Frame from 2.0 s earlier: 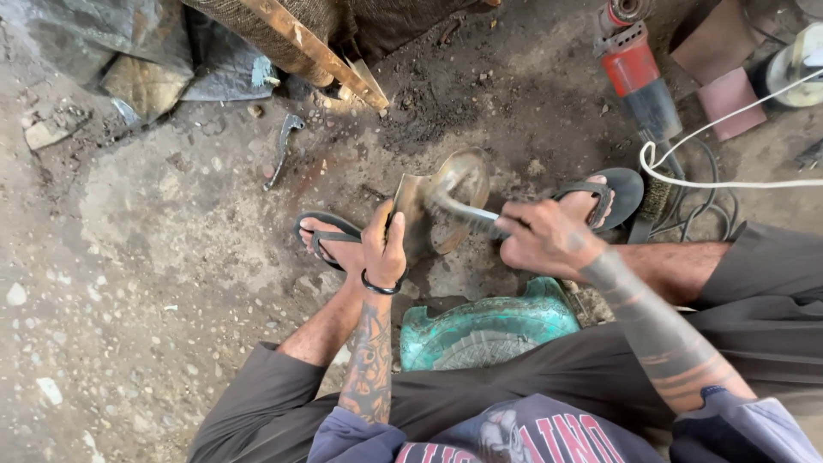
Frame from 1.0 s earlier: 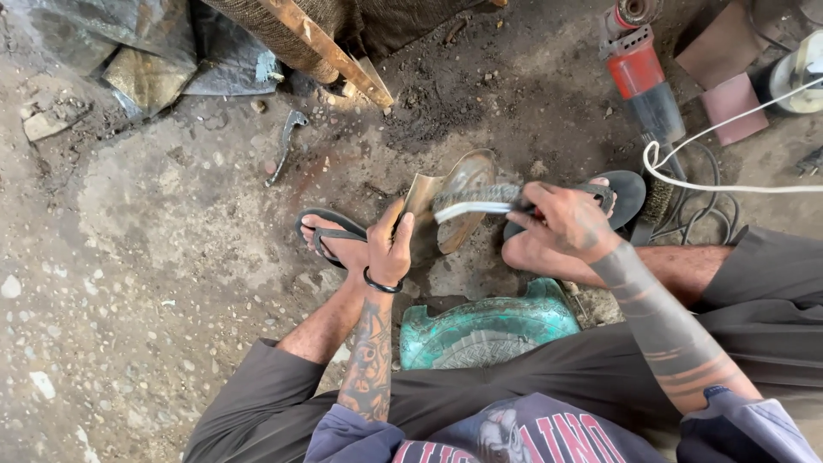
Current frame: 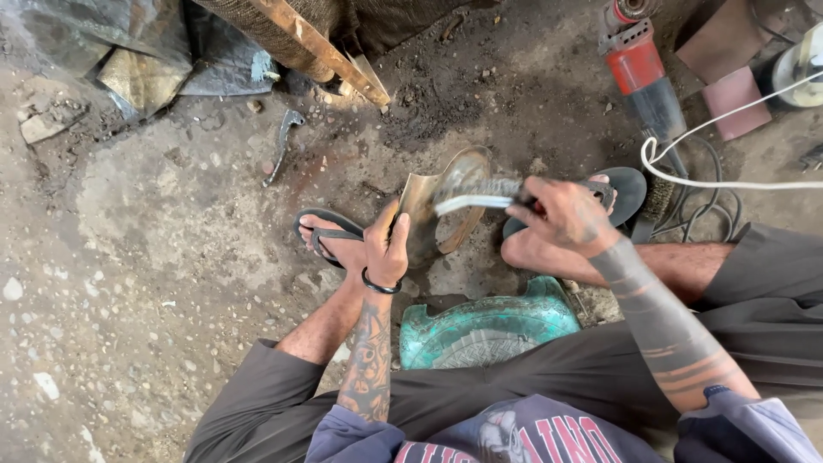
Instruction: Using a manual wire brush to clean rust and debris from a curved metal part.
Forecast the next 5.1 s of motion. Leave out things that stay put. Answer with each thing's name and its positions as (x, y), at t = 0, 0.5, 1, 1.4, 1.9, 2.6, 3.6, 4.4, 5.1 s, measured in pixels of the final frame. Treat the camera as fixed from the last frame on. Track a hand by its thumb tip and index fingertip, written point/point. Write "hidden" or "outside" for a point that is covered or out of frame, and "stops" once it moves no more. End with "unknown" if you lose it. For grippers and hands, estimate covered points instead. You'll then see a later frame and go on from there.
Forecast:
round slotted metal cover: (445, 206) (446, 204) (445, 212) (455, 205) (466, 197) (477, 203) stops
wire brush with red handle: (486, 199) (481, 202) (503, 170) (527, 153) (527, 158) (477, 170) (474, 182) (503, 148) (479, 188)
left hand: (399, 214)/(402, 198) (400, 217)/(402, 199) (404, 217)/(402, 197) (435, 229)/(424, 197) (448, 224)/(449, 219) (464, 221)/(470, 209) (466, 222)/(470, 216) stops
right hand: (511, 212)/(530, 206) (507, 214)/(527, 208) (525, 190)/(546, 189) (537, 180)/(535, 187) (528, 190)/(519, 194) (495, 206)/(502, 204) (496, 216)/(504, 213) (522, 184)/(534, 188) (501, 217)/(510, 217)

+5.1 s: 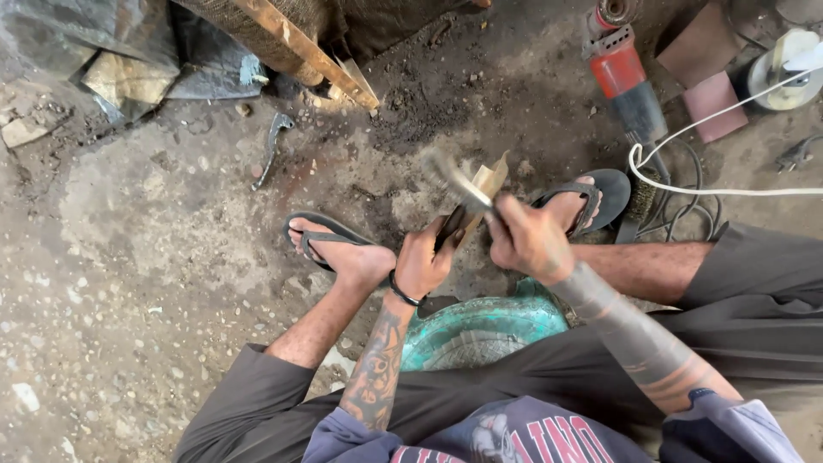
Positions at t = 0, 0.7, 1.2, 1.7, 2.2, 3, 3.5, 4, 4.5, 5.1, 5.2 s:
round slotted metal cover: (471, 206) (474, 207) (482, 210) (476, 213) (475, 208) (475, 209) (473, 202) (471, 201) (470, 205) (451, 212) (454, 212)
wire brush with red handle: (469, 190) (580, 110) (554, 115) (485, 173) (487, 161) (486, 157) (459, 195) (455, 202) (510, 125) (544, 125) (543, 124)
left hand: (455, 225)/(460, 223) (457, 232)/(460, 225) (463, 237)/(464, 230) (465, 229)/(462, 228) (461, 229)/(460, 227) (458, 233)/(459, 230) (454, 224)/(456, 227) (455, 227)/(455, 228) (452, 230)/(450, 231) (408, 214)/(413, 211) (411, 214)/(417, 215)
right hand: (492, 219)/(500, 219) (578, 147)/(571, 149) (556, 154)/(556, 163) (499, 217)/(511, 213) (518, 221)/(526, 216) (503, 201)/(519, 210) (490, 227)/(503, 229) (479, 231)/(495, 233) (528, 160)/(541, 172) (547, 161)/(547, 170) (546, 161)/(544, 170)

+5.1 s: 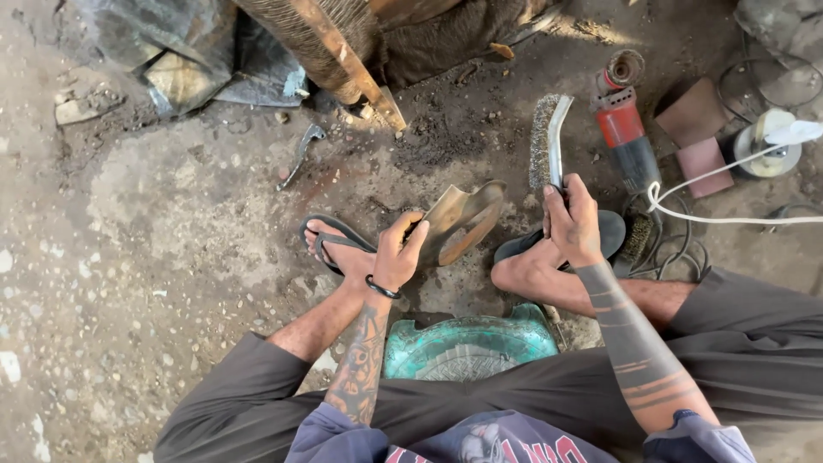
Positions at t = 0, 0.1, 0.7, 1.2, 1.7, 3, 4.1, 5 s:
round slotted metal cover: (460, 223) (463, 223) (471, 238) (437, 238) (411, 233) (398, 194) (410, 190) (411, 189)
wire brush with red handle: (550, 157) (549, 156) (556, 165) (548, 193) (560, 222) (426, 208) (434, 193) (438, 189)
left hand: (423, 219)/(426, 218) (425, 219)/(430, 223) (457, 212)/(429, 243) (418, 229)/(391, 209) (379, 231)/(366, 219) (375, 210)/(347, 196) (392, 212)/(363, 188) (394, 212)/(363, 188)
right hand: (550, 188)/(549, 197) (550, 187)/(546, 196) (556, 199)/(552, 206) (558, 224)/(548, 223) (566, 252)/(562, 249) (460, 250)/(440, 219) (456, 241)/(440, 205) (450, 230)/(441, 194)

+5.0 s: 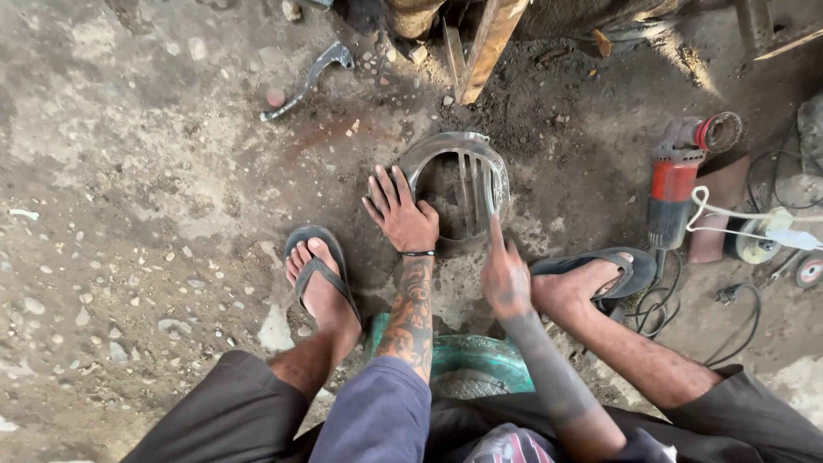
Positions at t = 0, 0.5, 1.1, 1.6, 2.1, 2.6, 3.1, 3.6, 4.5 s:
wire brush with red handle: (491, 203) (491, 239) (497, 216) (493, 168) (492, 156) (500, 188) (494, 222) (494, 229) (502, 152)
right hand: (491, 255)/(496, 212) (494, 296)/(498, 256) (500, 282)/(502, 232) (495, 230)/(499, 184) (495, 221)/(498, 170) (500, 238)/(502, 196) (502, 276)/(501, 237) (505, 287)/(502, 247) (502, 207)/(508, 168)

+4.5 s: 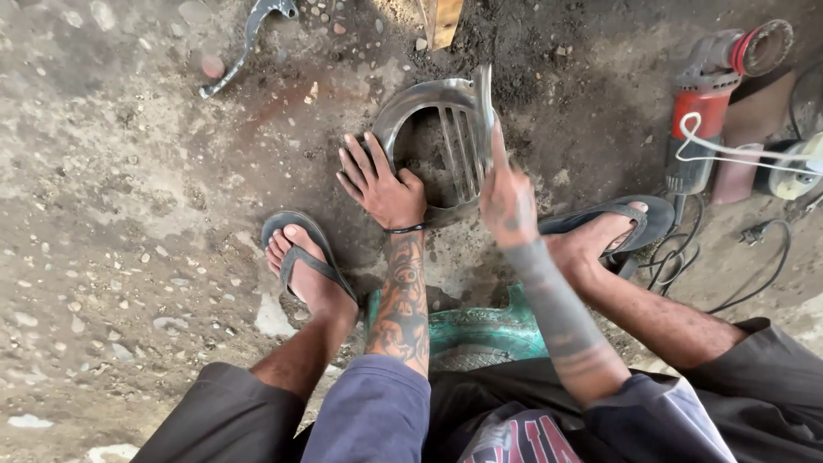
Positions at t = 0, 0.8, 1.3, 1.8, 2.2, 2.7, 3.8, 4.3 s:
wire brush with red handle: (487, 105) (499, 90) (499, 149) (528, 198) (474, 79) (486, 87) (468, 106) (461, 86)
right hand: (492, 173)/(496, 125) (511, 157)/(509, 108) (505, 197)/(503, 157) (533, 250)/(533, 213) (517, 137)/(489, 91) (532, 135)/(501, 98) (484, 173)/(476, 125) (479, 151)/(473, 106)

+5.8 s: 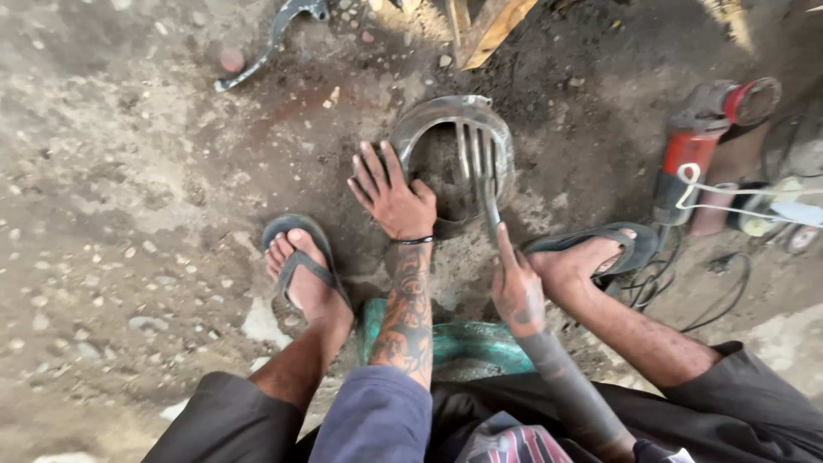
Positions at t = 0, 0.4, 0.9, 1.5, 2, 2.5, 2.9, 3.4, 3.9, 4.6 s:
wire brush with red handle: (492, 208) (482, 145) (469, 110) (475, 115) (480, 177) (480, 221) (495, 174) (477, 133) (475, 123) (485, 149)
right hand: (497, 264)/(500, 228) (489, 208)/(489, 158) (485, 179)/(476, 127) (478, 181)/(484, 131) (481, 228)/(484, 191) (485, 270)/(489, 236) (492, 225)/(499, 185) (486, 195)/(486, 149) (490, 188)/(484, 140) (490, 205)/(490, 161)

